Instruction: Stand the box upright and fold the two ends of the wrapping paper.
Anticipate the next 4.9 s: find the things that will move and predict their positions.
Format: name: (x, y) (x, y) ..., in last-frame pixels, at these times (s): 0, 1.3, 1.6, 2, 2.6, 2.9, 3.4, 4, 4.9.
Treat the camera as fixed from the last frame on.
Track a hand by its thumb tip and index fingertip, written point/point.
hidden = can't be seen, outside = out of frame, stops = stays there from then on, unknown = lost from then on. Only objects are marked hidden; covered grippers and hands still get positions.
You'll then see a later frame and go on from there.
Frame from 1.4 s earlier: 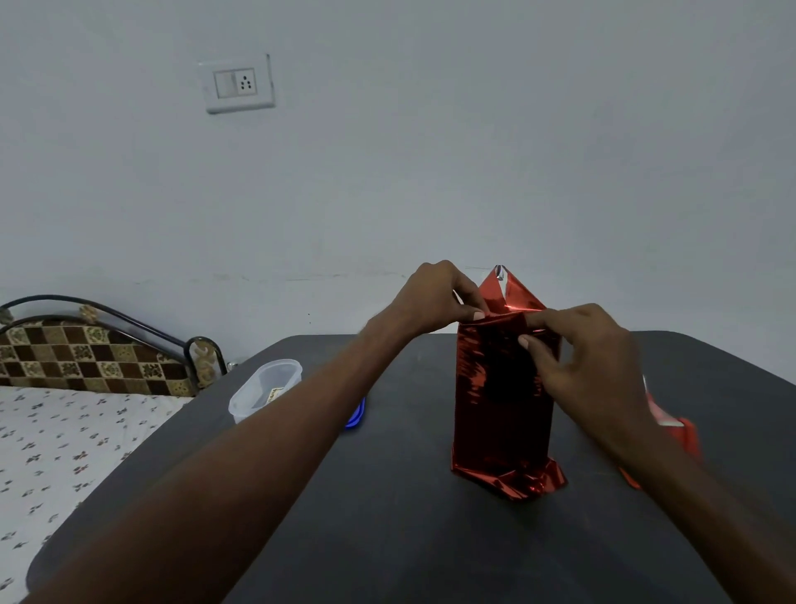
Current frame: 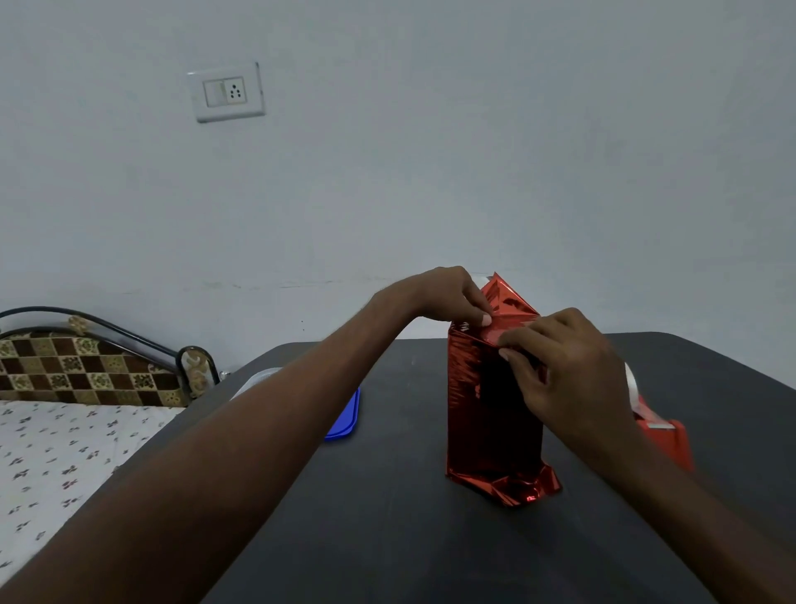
strip of clear tape: hidden hidden hidden hidden (660, 422) (660, 439) (654, 447) (599, 359) (495, 317)
left hand: (483, 318)/(490, 314) (492, 331)/(496, 316) stops
right hand: (509, 354)/(508, 342) (548, 357)/(543, 359) (635, 400)/(649, 406) (669, 418)/(675, 424) (669, 421)/(677, 434) (668, 433)/(671, 457) (662, 448)/(656, 458) (603, 359)/(603, 373) (489, 311)/(526, 314)

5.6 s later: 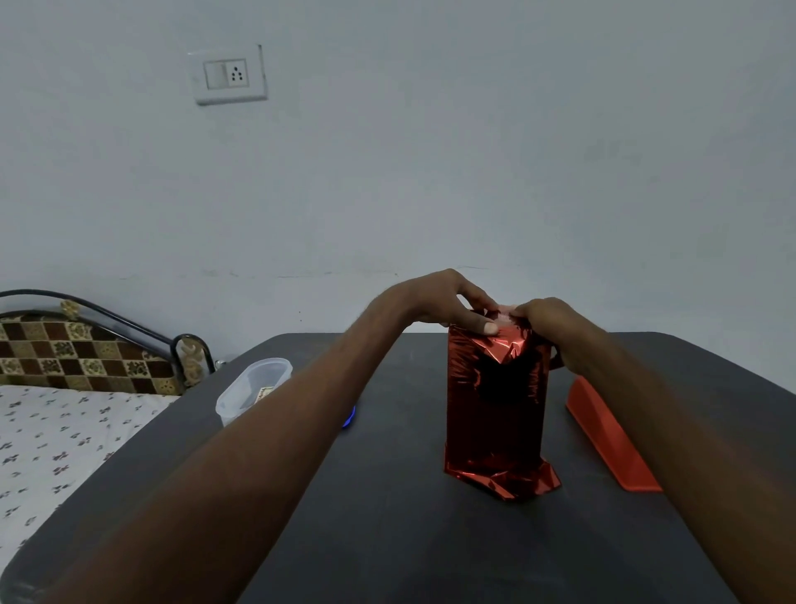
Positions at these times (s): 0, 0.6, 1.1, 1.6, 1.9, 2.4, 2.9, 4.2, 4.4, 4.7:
box wrapped in shiny red paper: (496, 402) (495, 400) (498, 399) (498, 397) (492, 398) (520, 407) (526, 394) stops
left hand: (494, 330)/(498, 312) (491, 330)/(495, 313) (481, 289)/(464, 288) (483, 299)/(465, 301) (464, 300)/(456, 304) (467, 277)/(476, 273) (521, 313)/(519, 300) (547, 293)/(557, 285) (546, 287)/(549, 285) (547, 286)/(545, 282)
right hand: (511, 312)/(510, 324) (510, 312)/(506, 329) (510, 312)/(510, 336) (525, 294)/(513, 319) (545, 240)/(519, 262) (512, 339)/(517, 326) (560, 343)/(550, 315) (567, 331)/(550, 317) (566, 330)/(549, 314) (567, 324)/(557, 315)

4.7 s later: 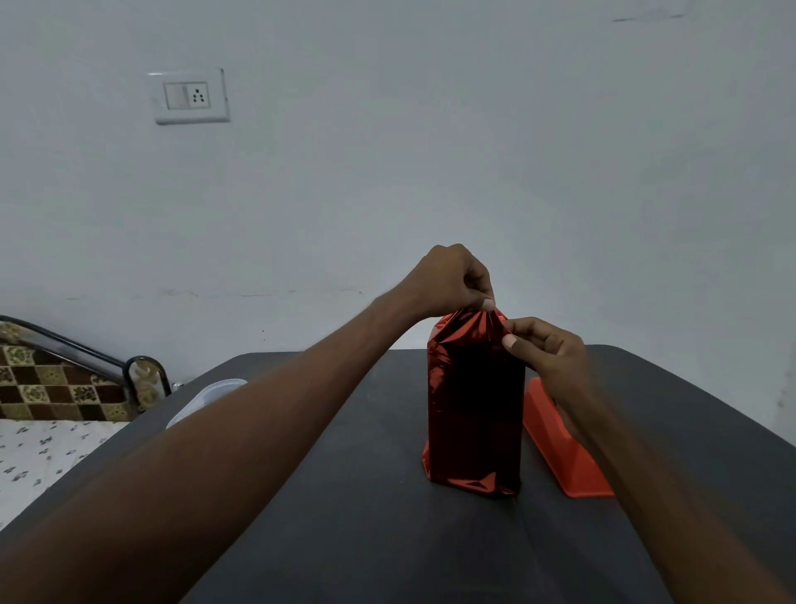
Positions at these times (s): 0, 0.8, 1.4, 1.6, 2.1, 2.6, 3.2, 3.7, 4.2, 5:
left hand: (488, 305)/(485, 301) (485, 312)/(483, 307) (484, 309)/(481, 312) (486, 315)/(482, 320) (478, 322)/(472, 319) (468, 308)/(450, 324) (464, 327)/(439, 325) (471, 321)/(444, 326) (463, 328)/(442, 326) (462, 329)/(444, 321)
right hand: (507, 340)/(498, 331) (508, 347)/(504, 342) (510, 336)/(504, 349) (513, 337)/(510, 335) (513, 338)/(495, 332) stops

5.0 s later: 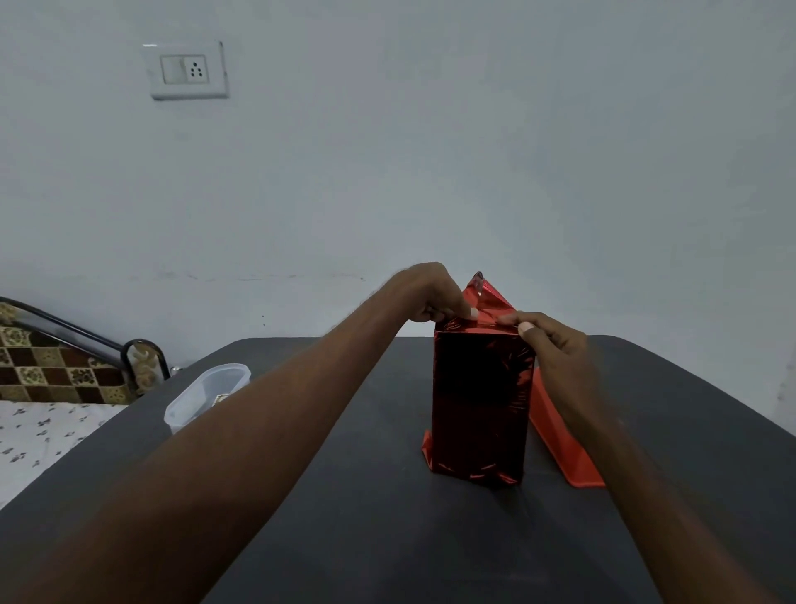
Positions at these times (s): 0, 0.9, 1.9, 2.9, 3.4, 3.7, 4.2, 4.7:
strip of clear tape: hidden hidden hidden hidden (609, 437) (608, 445) (605, 410) (505, 308)
left hand: (470, 315)/(452, 307) (473, 323)/(448, 317) (513, 351)/(498, 315) (515, 360)/(497, 306) (513, 360)/(495, 306) (514, 361)/(496, 307) (517, 361)/(497, 308) (512, 362)/(485, 294)
right hand: (526, 324)/(502, 320) (529, 323)/(503, 318) (530, 324)/(500, 318) (599, 412)/(603, 414) (611, 436)/(614, 450) (616, 436)/(609, 445) (610, 406)/(604, 420) (502, 302)/(521, 318)

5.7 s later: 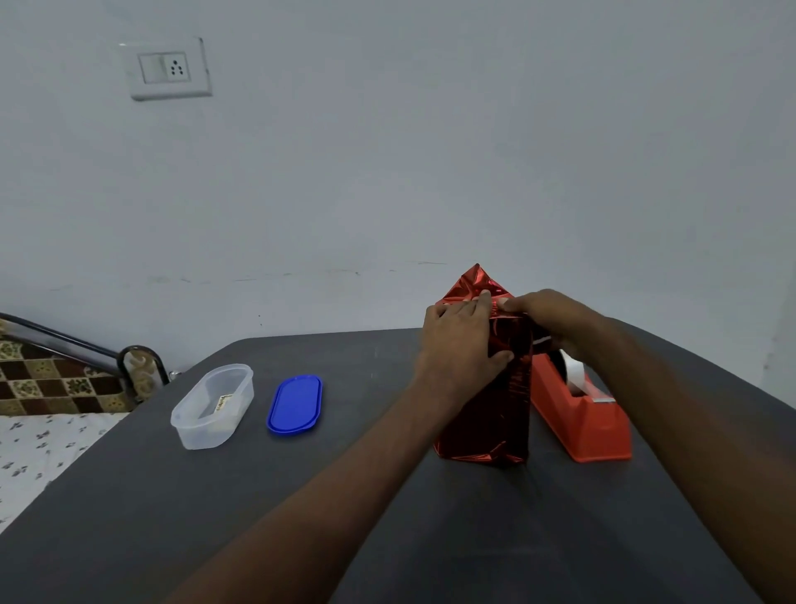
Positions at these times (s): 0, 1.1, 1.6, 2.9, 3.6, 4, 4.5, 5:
strip of clear tape: hidden hidden hidden (599, 429) (500, 253) (467, 290) (455, 303) (457, 309)
right hand: (496, 304)/(502, 319) (520, 309)/(504, 323) (601, 391)/(614, 389) (607, 430)/(600, 438) (500, 251)/(506, 259) (461, 292)/(469, 285) (449, 304)/(457, 297) (452, 312)/(457, 289)

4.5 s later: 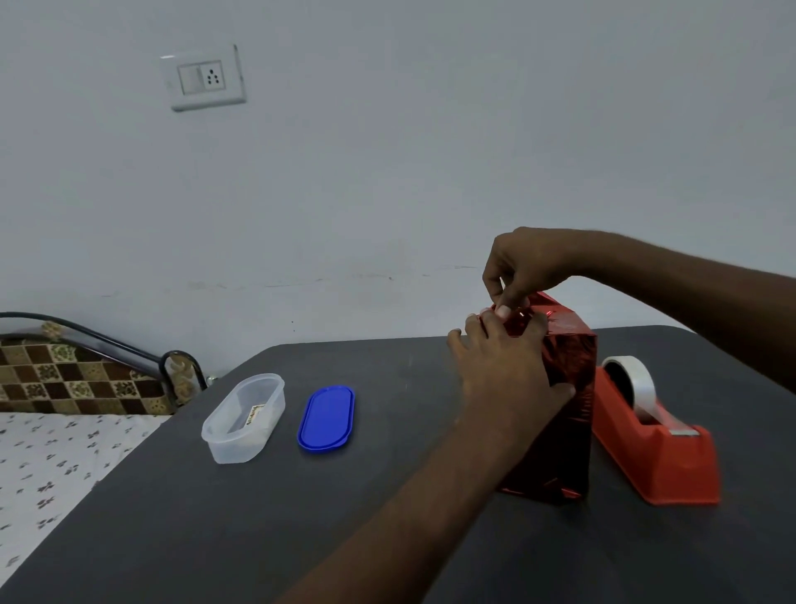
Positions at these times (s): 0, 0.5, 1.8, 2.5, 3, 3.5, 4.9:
box wrapped in shiny red paper: (545, 402) (545, 402) (546, 403) (549, 400) (546, 403) (542, 401) (510, 423)
left hand: (574, 380)/(539, 307) (571, 383)/(539, 311) (575, 391)/(546, 311) (574, 394)/(544, 310) (571, 393)/(544, 313) (575, 368)/(541, 301) (513, 311)/(507, 291)
right hand: (495, 317)/(504, 308) (497, 325)/(503, 299) (508, 321)/(506, 316) (497, 323)/(493, 318) (498, 320)/(494, 317) (510, 295)/(511, 295) (546, 365)/(524, 334)

